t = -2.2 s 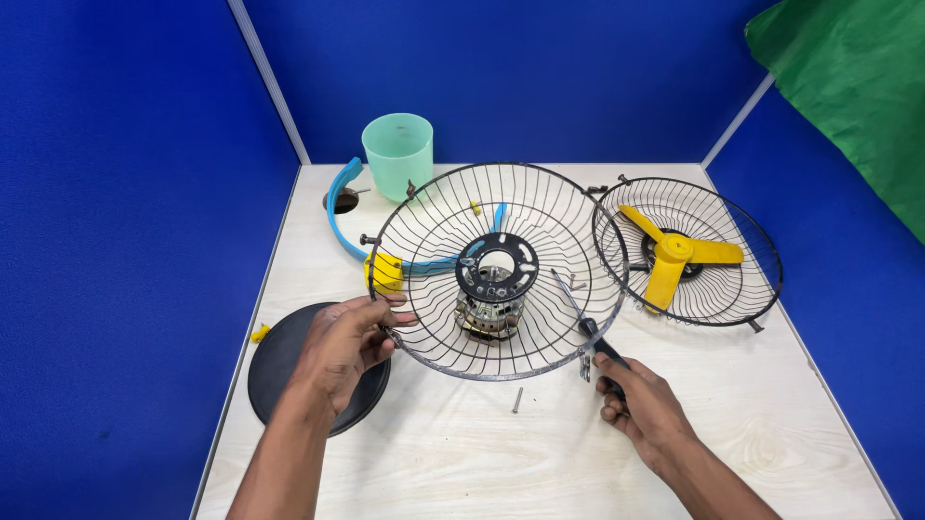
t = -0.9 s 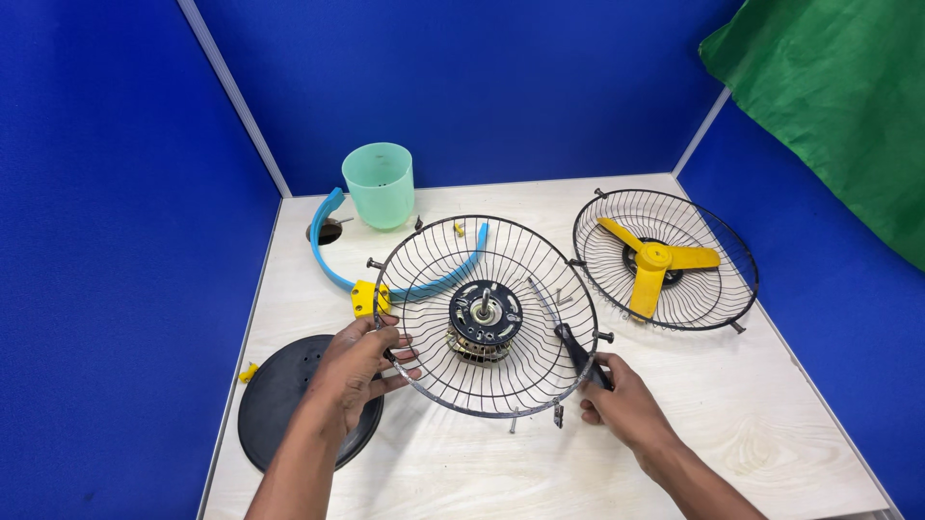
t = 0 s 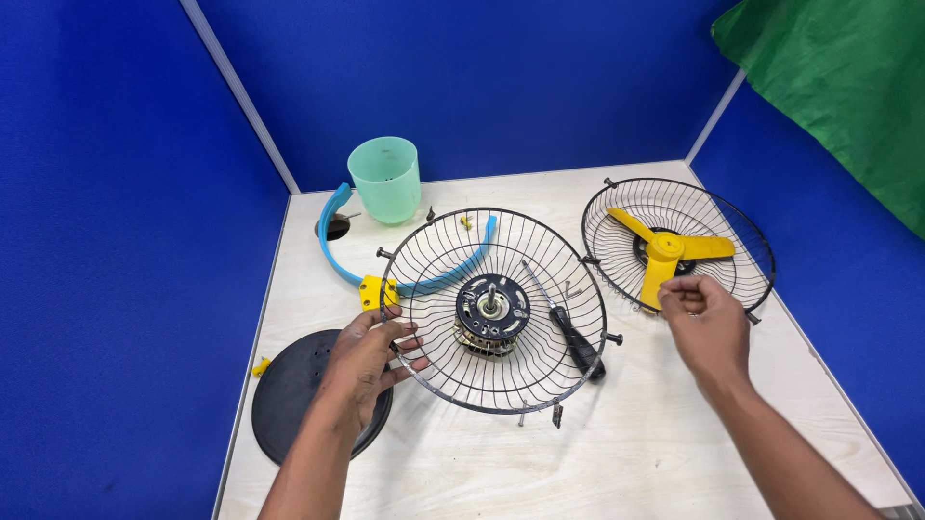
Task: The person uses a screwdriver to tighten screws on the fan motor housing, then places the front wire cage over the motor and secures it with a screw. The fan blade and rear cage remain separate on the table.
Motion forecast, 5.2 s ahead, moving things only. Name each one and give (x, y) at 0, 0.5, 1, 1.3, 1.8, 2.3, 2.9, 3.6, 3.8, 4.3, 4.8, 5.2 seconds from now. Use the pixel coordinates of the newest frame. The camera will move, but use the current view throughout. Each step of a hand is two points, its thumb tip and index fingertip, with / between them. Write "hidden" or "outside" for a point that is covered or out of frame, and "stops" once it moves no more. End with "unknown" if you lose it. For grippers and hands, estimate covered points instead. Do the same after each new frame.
black wire fan cage: (676, 251) (676, 251) (676, 251) (676, 251) (676, 251) (667, 229) (550, 228) (590, 201) (663, 215) (654, 229) stops
yellow three-blade fan propeller: (665, 248) (659, 243) (605, 160) (506, 201) stops
black-handled screwdriver: (564, 322) (564, 322) (564, 322) (564, 322) (564, 322) (564, 322) (564, 322) (564, 322) (564, 322) (564, 322) (569, 313) (613, 283)
left hand: (403, 326)/(401, 311) (399, 332)/(402, 319) (401, 327)/(406, 317) (399, 327)/(404, 317) (403, 306)/(400, 313) (403, 300)/(398, 309) (371, 238)/(361, 237) (343, 267)/(353, 267) (343, 295)/(347, 292) (356, 303)/(365, 313) (343, 331)/(337, 331) (328, 368)/(261, 357)
right hand: (664, 297)/(668, 292) (649, 299)/(663, 293) (631, 189)/(644, 177) (618, 236)/(620, 226) (660, 296)/(649, 331) (682, 289)/(665, 293) (663, 269)/(635, 290) (676, 271)/(650, 283) (698, 282)/(680, 291) (662, 297)/(649, 301) (593, 346)/(587, 341) (636, 306)/(622, 318)

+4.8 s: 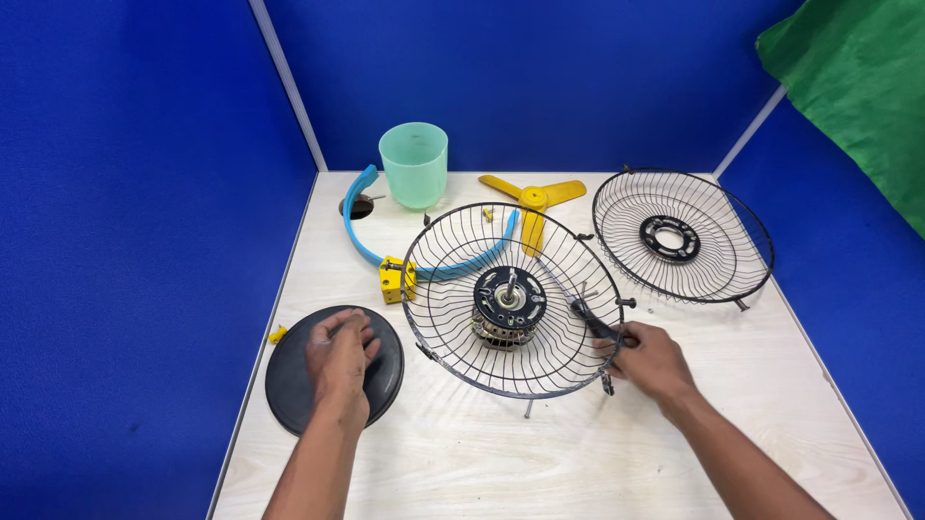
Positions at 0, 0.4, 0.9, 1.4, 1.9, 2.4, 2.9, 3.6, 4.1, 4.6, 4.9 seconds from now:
black-handled screwdriver: (584, 312) (631, 285) (656, 286) (658, 285) (655, 287) (663, 286) (672, 249) (691, 279) (696, 303) (651, 297) (653, 305)
round black fan base: (334, 370) (332, 374) (345, 382) (348, 360) (309, 307) (287, 215) (428, 222) (337, 271) (325, 298) (334, 317) (339, 319)
left hand: (359, 314)/(353, 314) (342, 350)/(277, 335) (380, 370)/(278, 347) (296, 325)/(297, 321) (235, 306)/(233, 294) (242, 271)/(250, 253) (385, 248)/(380, 230) (313, 306)/(312, 297) (309, 352)/(309, 339) (310, 375)/(318, 360) (298, 374)/(317, 354)
right hand: (606, 347)/(600, 341) (654, 309)/(638, 321) (677, 313)/(658, 322) (676, 312)/(661, 321) (674, 315)/(656, 323) (684, 314)/(665, 321) (688, 295)/(682, 286) (675, 318)/(662, 304) (653, 306)/(655, 323) (601, 319)/(616, 327) (604, 322)/(601, 327)

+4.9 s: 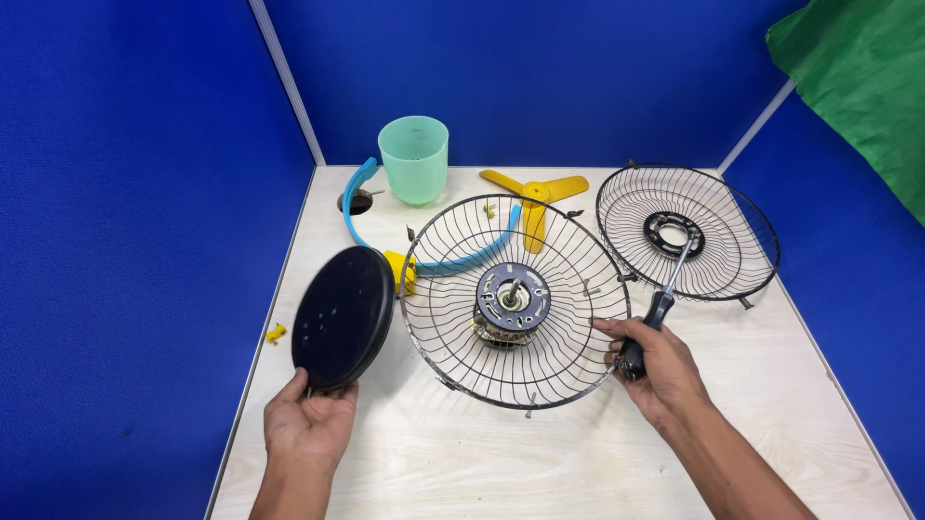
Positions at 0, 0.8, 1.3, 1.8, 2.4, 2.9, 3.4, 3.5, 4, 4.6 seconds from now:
round black fan base: (343, 316) (321, 346) (359, 345) (369, 351) stops
left hand: (301, 371)/(320, 351) (288, 392)/(282, 378) (326, 385)/(339, 404) (323, 375)/(323, 390) (413, 317)/(405, 306) (414, 326)/(405, 310) (418, 335)/(413, 315) stops
right hand: (611, 322)/(607, 327) (615, 323)/(600, 329) (615, 323)/(599, 331) (614, 317)/(595, 327) (612, 332)/(618, 335) (614, 332)/(622, 335) (618, 327)/(629, 331) (620, 328)/(630, 332) (615, 324)/(621, 332) (654, 305)/(644, 330)

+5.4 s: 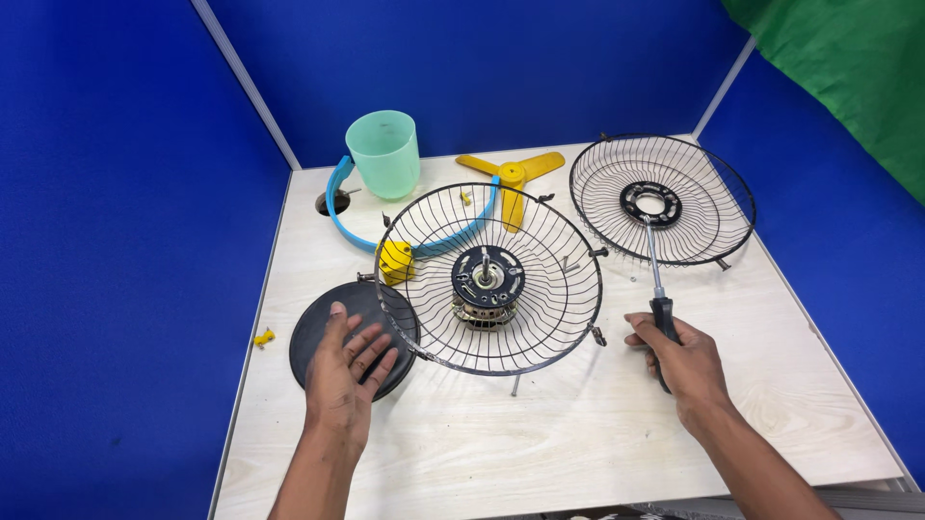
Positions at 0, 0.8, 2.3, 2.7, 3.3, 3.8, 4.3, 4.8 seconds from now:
black wire fan cage: (488, 277) (488, 277) (488, 277) (488, 277) (468, 276) (460, 278) (460, 278) (467, 280)
black-handled screwdriver: (662, 308) (594, 246) (678, 271) (703, 262) (643, 285) (632, 296) (611, 279) (585, 272)
long silver screw: hidden hidden (646, 297) (656, 285) (596, 304) (585, 313) (565, 304) (546, 298)
left hand: (338, 307)/(360, 319) (388, 380)/(405, 373) (390, 388)/(414, 377) (343, 345)/(384, 351) (372, 301)/(374, 309) (392, 334)/(390, 312) (388, 334)/(385, 314) (395, 331)/(395, 318)
right hand: (633, 323)/(629, 328) (592, 276)/(589, 271) (651, 308)/(662, 302) (672, 295)/(675, 288) (606, 317)/(613, 308) (593, 326)/(600, 318) (575, 311)/(580, 305) (555, 308)/(560, 297)

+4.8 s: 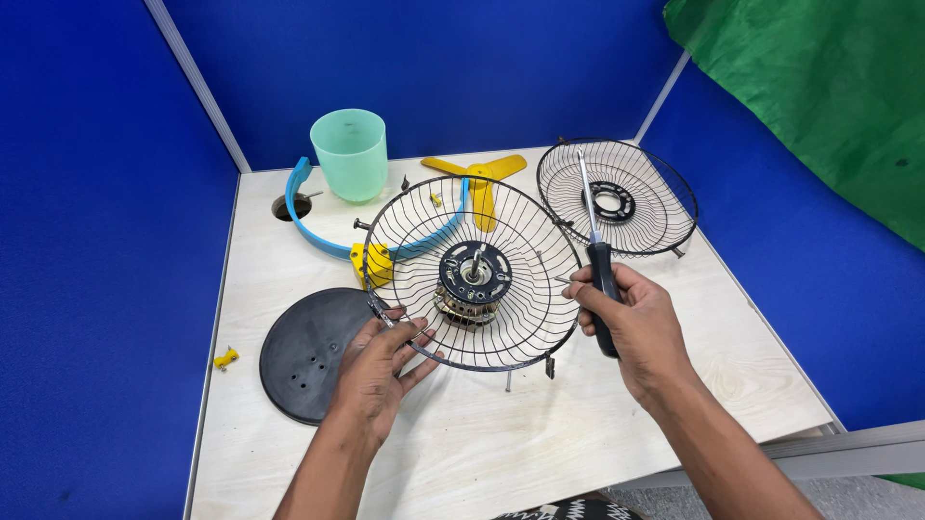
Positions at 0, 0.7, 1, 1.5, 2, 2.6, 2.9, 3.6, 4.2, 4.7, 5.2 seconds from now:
black-handled screwdriver: (598, 254) (586, 253) (562, 253) (520, 260) (527, 257) (449, 262) (439, 273) (434, 276) (437, 276) (442, 255) (438, 267)
long silver screw: (562, 280) (556, 282) (533, 284) (504, 293) (508, 287) hidden hidden hidden hidden hidden hidden
left hand: (413, 323)/(405, 312) (409, 327)/(400, 311) (410, 331)/(399, 312) (413, 332)/(403, 313) (422, 340)/(405, 316) (431, 343)/(408, 320) (434, 347)/(411, 318) (434, 343)/(414, 319) stops
right hand: (574, 288)/(574, 279) (567, 291)/(565, 282) (543, 293)/(543, 287) (512, 303)/(512, 298) (517, 297)/(516, 293) (483, 291)/(474, 270) (482, 298)/(470, 281) (482, 290)/(469, 284) (482, 291)/(469, 275) (486, 276)/(473, 262) (483, 287)/(468, 267)

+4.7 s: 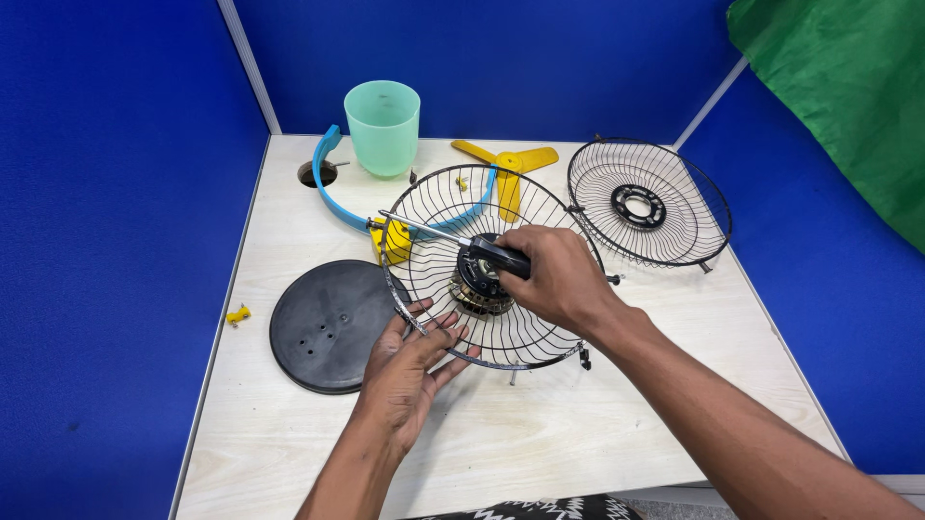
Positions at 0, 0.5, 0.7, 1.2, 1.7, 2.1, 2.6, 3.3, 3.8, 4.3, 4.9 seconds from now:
black-handled screwdriver: (471, 246) (465, 257) (462, 260) (460, 265) (458, 266) (458, 264) (460, 260) stops
right hand: (513, 272)/(501, 257) (508, 283)/(496, 261) (508, 286)/(495, 266) (506, 287)/(492, 269) (507, 287)/(492, 272) (501, 287)/(491, 273) (500, 285)/(493, 270) (497, 284)/(492, 267) (497, 287)/(490, 258) (485, 286)/(484, 267) (490, 283)/(486, 264)

